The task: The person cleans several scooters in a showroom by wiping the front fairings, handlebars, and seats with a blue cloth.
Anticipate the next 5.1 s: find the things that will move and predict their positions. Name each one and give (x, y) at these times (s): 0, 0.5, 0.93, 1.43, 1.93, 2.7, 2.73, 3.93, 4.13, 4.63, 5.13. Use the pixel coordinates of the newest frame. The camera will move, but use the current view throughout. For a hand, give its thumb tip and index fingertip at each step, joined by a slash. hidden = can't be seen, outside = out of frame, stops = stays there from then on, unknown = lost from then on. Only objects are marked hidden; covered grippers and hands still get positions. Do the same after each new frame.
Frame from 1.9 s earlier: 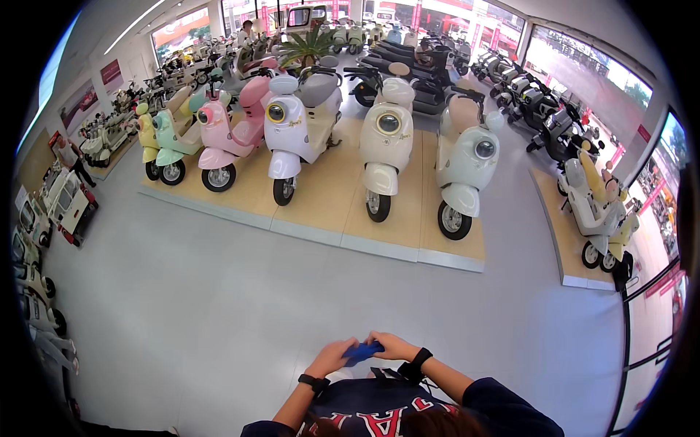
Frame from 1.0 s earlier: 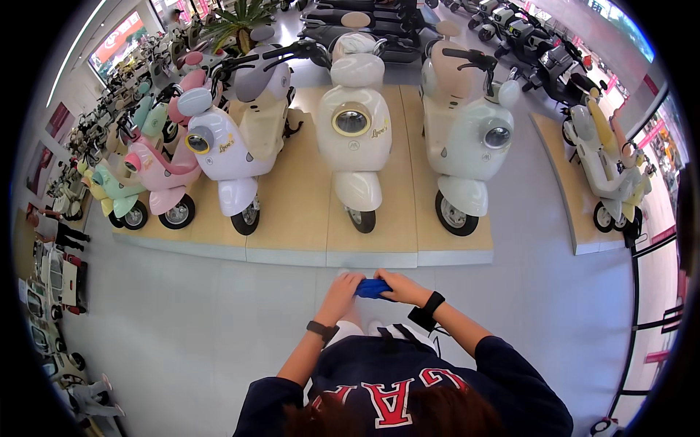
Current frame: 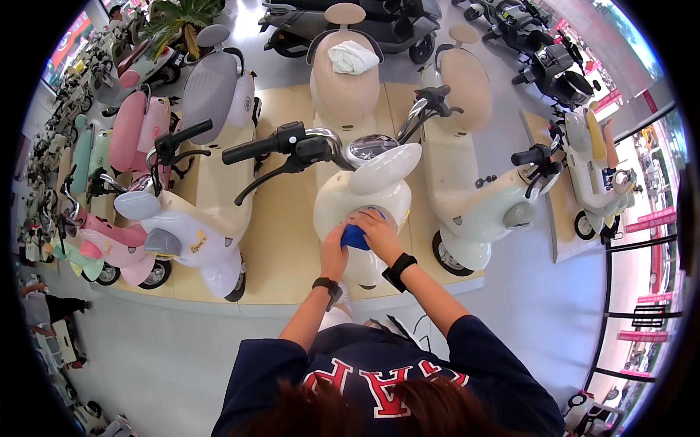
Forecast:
blue cloth: (357, 235) (384, 228) (374, 222) (401, 192) (380, 177) (354, 223) (354, 223) (406, 222) (416, 193) (395, 205) (395, 197)
left hand: (342, 244)/(347, 221) (368, 230)/(379, 210) (359, 229)/(367, 206) (386, 206)/(397, 181) (372, 209)/(383, 181) (345, 246)/(344, 220) (346, 246)/(344, 220) (399, 225)/(407, 207) (404, 207)/(412, 185) (400, 220)/(407, 201) (390, 212)/(399, 194)
right hand: (366, 232)/(352, 219) (394, 234)/(389, 215) (388, 224)/(377, 206) (415, 196)/(406, 183) (401, 189)/(387, 184) (371, 232)/(353, 221) (371, 231)/(353, 221) (415, 230)/(411, 212) (421, 205)/(416, 186) (407, 220)/(407, 202) (407, 213)/(405, 193)

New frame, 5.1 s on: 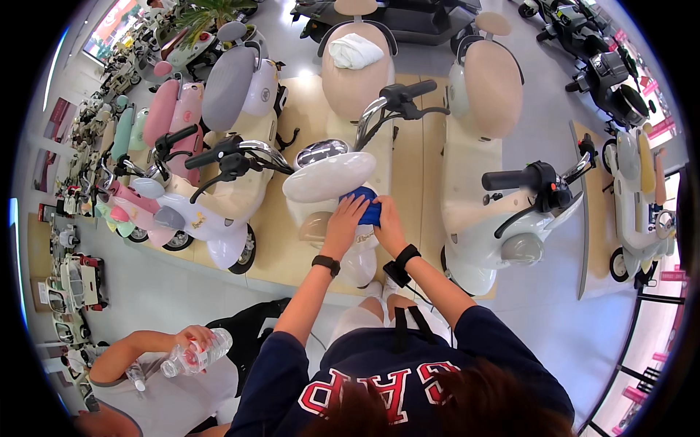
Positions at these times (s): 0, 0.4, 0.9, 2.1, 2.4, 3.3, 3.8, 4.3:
blue cloth: (364, 206) (376, 236) (360, 225) (481, 264) (421, 276) (424, 286) (495, 285) (529, 246)
clear plastic water bottle: (198, 352) (198, 352) (198, 352) (198, 352) (198, 352) (284, 361) (500, 406) (565, 382)
left hand: (355, 222)/(368, 204) (365, 241)/(376, 230) (350, 232)/(361, 218) (412, 305)/(416, 291) (333, 392)/(325, 408) (311, 395)/(272, 384) (541, 427)/(577, 406) unknown
right hand: (380, 224)/(376, 204) (388, 248)/(384, 232) (373, 236)/(367, 221) (497, 269)/(492, 254) (442, 272)/(429, 263) (443, 286)/(434, 275) (509, 293)/(507, 276) (534, 257)/(542, 239)

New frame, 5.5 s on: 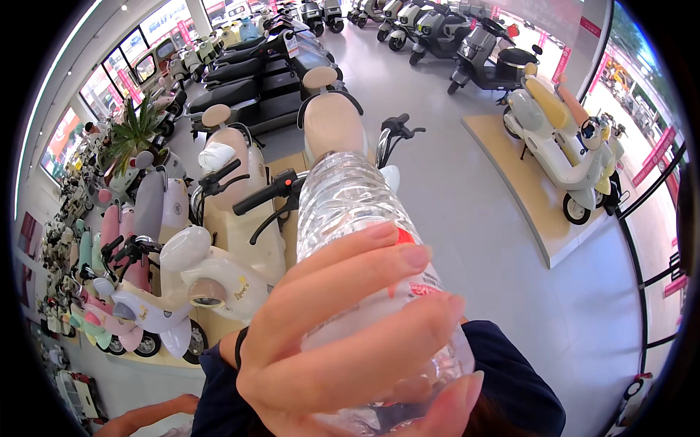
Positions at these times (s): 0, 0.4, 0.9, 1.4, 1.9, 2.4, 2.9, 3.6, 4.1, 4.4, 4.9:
clear plastic water bottle: (377, 290) (358, 292) (352, 284) (368, 278) (378, 272) (383, 279) (389, 292) (393, 297) (383, 292) (378, 290) (363, 280)
left hand: (446, 396)/(477, 383) (442, 371)/(462, 391) (428, 326)/(384, 398) (468, 346)/(448, 419) (496, 336)/(451, 406) (496, 316)/(494, 365) (494, 338)/(494, 383) (488, 354)/(495, 391) (468, 349)/(472, 387) (460, 350)/(465, 381) (451, 337)/(460, 365)
right hand: (368, 260)/(357, 243) (373, 253)/(367, 236) (369, 258)/(360, 241) (383, 258)/(380, 237) (364, 260)/(360, 239) stops

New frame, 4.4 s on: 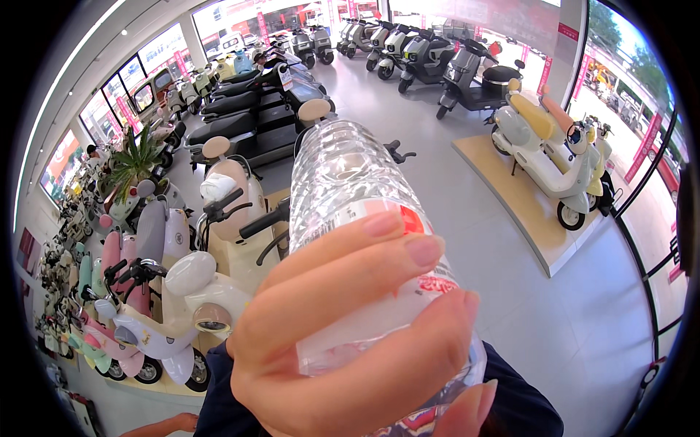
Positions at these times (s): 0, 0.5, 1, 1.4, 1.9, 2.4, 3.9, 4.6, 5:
blue cloth: hidden hidden hidden (361, 271) (361, 272) (363, 271) (379, 267) (373, 269) (404, 277)
clear plastic water bottle: (378, 273) (357, 261) (330, 309) (282, 346) (205, 374) (196, 401) hidden hidden hidden
left hand: (447, 293)/(448, 294) (436, 277)/(439, 272) (390, 367)/(382, 374) (316, 340)/(285, 297) (203, 365)/(181, 359) (187, 392)/(176, 394) (378, 275)/(377, 256) (371, 277)/(369, 259) (402, 283)/(406, 272)

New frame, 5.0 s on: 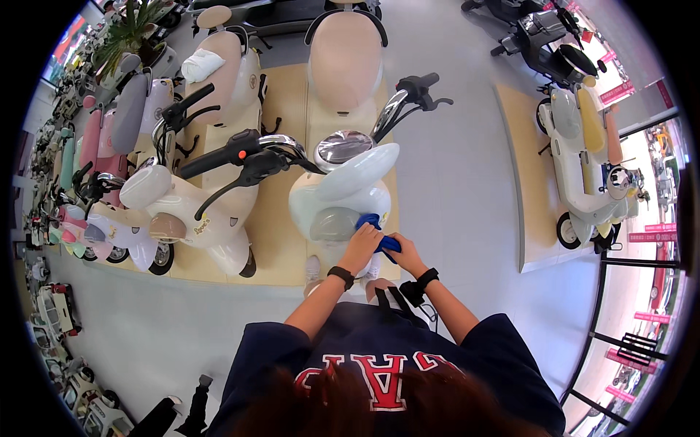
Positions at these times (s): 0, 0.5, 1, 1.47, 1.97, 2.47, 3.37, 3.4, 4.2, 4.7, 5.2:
blue cloth: (378, 235) (355, 209) (397, 219) (372, 185) (365, 160) (388, 169) (415, 97) (411, 95) (443, 91) (439, 90) (364, 35)
left hand: (373, 242)/(382, 231) (350, 224)/(357, 205) (384, 229)/(394, 213) (372, 208)/(381, 187) (371, 183)/(377, 158) (395, 190)/(404, 165) (419, 120)/(426, 91) (419, 119)/(425, 91) (456, 103)/(450, 85) (448, 96)/(439, 86) (370, 43)/(358, 30)
right hand: (385, 247)/(386, 235) (372, 222)/(366, 205) (402, 229)/(401, 214) (389, 196)/(387, 184) (389, 167)/(387, 152) (404, 176)/(405, 162) (426, 98)/(423, 87) (425, 98)/(422, 87) (447, 90)/(444, 83) (443, 85)/(435, 84) (374, 34)/(362, 28)

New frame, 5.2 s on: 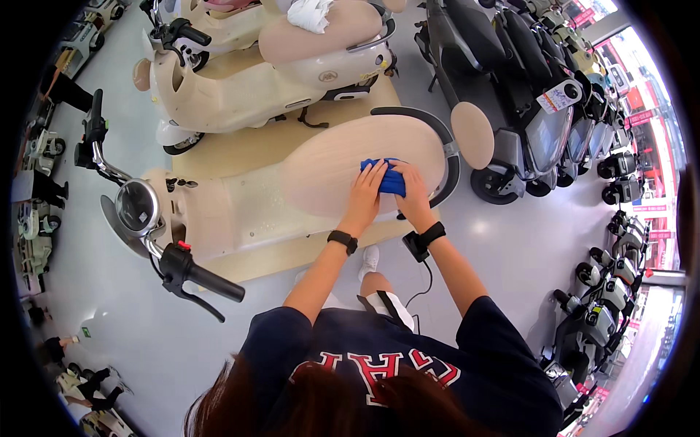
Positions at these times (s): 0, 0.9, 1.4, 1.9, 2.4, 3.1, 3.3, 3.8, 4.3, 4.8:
blue cloth: (386, 178) (322, 178) (407, 175) (339, 204) (411, 145) (483, 175) (492, 102) (465, 127) (472, 126) (475, 173)
left hand: (378, 192)/(389, 167) (321, 196)/(327, 169) (404, 192)/(418, 170) (334, 226)/(344, 199) (406, 163)/(420, 137) (485, 151)/(485, 140) (603, 119)/(607, 130) (558, 129)/(559, 121) (474, 150)/(474, 121) (469, 197)/(484, 174)
right hand: (399, 192)/(395, 172) (343, 190)/(330, 169) (425, 200)/(419, 174) (357, 219)/(346, 199) (427, 163)/(421, 140) (497, 175)/(481, 161) (507, 127)/(500, 105) (485, 169)/(482, 153) (484, 151)/(480, 133) (490, 194)/(487, 180)

